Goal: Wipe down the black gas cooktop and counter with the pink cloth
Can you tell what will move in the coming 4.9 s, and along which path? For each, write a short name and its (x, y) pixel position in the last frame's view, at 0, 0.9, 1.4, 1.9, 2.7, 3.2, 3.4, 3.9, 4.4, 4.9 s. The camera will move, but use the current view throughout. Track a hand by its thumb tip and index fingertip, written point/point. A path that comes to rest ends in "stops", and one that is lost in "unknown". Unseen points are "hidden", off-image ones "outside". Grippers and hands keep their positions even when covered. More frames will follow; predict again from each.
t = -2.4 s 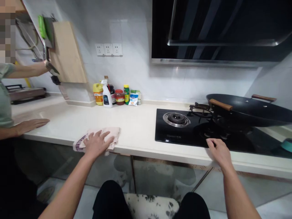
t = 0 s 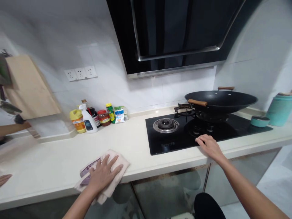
pink cloth with purple pattern: hidden (141, 123) (152, 118) (174, 116) (179, 131) (164, 134) (163, 131) (157, 130) (153, 126) (156, 119)
right hand: (197, 140)/(197, 143) (199, 152)/(193, 142) unknown

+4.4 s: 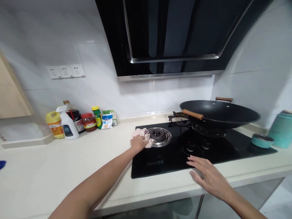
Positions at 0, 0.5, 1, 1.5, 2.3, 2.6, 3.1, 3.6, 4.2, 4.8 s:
pink cloth with purple pattern: (142, 137) (147, 128) (160, 125) (177, 137) (161, 154) (142, 174) (124, 188) (123, 191) (109, 216) (165, 164)
left hand: (148, 141)/(145, 140) (146, 132)/(145, 130) (159, 125)/(156, 123) (184, 134)/(177, 133) (163, 159)/(165, 154) (147, 182)/(146, 173) (129, 207)/(126, 189) (123, 214)/(125, 194) outside/(104, 213) (81, 183)/(85, 176)
right hand: (191, 172)/(186, 164) (191, 172)/(186, 164) (191, 170)/(186, 162) (194, 168)/(187, 162) (193, 170)/(188, 164) (193, 170)/(189, 164) (186, 172)/(183, 168) (162, 205)/(157, 185) (124, 215)/(120, 212) (175, 152)/(178, 145)

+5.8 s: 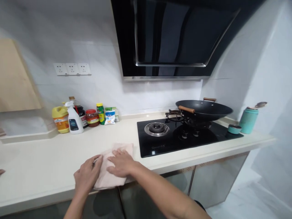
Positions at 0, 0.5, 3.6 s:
pink cloth with purple pattern: (113, 165) (161, 162) (202, 143)
right hand: (105, 170)/(107, 159) (163, 160)/(162, 159) (201, 142)/(202, 142)

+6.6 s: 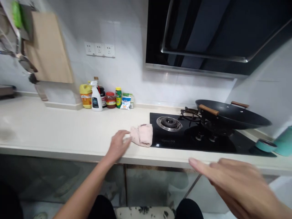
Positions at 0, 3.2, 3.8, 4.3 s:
pink cloth with purple pattern: (142, 135) (128, 116) (143, 132) (139, 146)
left hand: (130, 138)/(130, 135) (135, 117)/(132, 114) (150, 136)/(149, 128) (142, 153)/(146, 141)
right hand: (213, 181)/(196, 165) (187, 156)/(184, 146) (186, 153)/(184, 146) (186, 155)/(184, 147)

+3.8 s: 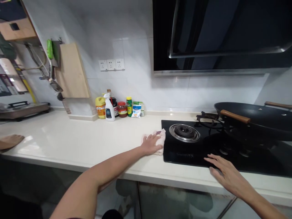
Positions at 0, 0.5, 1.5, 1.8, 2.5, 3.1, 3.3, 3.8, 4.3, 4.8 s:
pink cloth with purple pattern: (155, 142) (152, 161) (112, 131) (129, 137) (119, 144) (78, 158) (103, 160) (154, 178) (98, 168) (76, 166)
left hand: (163, 147)/(161, 137) (155, 169)/(160, 154) (119, 130)/(115, 127) (137, 138)/(136, 132) (125, 145)/(126, 140) (89, 155)/(86, 149) (109, 160)/(108, 152) (160, 197)/(159, 175) (98, 183)/(99, 162) (80, 174)/(77, 160)
right hand: (210, 169)/(205, 160) (210, 172)/(206, 160) (214, 173)/(209, 162) (212, 171)/(207, 161) (211, 170)/(206, 160) (212, 172)/(206, 160) (212, 172)/(206, 161) (212, 171)/(206, 160) (212, 171)/(207, 161) (212, 169)/(206, 160)

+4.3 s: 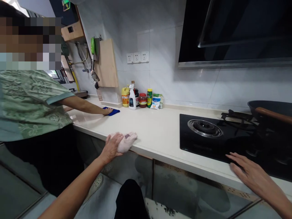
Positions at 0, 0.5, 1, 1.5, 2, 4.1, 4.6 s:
pink cloth with purple pattern: (123, 142) (108, 137) (138, 145) (189, 160) (201, 162) outside outside
left hand: (123, 152)/(124, 138) (111, 143)/(109, 133) (141, 150)/(140, 141) (186, 163)/(193, 158) (202, 167)/(205, 161) (153, 133)/(152, 133) (154, 134)/(152, 133)
right hand: (231, 166)/(226, 156) (230, 163)/(225, 155) (230, 161)/(225, 155) (232, 158)/(227, 154) (194, 174)/(203, 157) outside outside

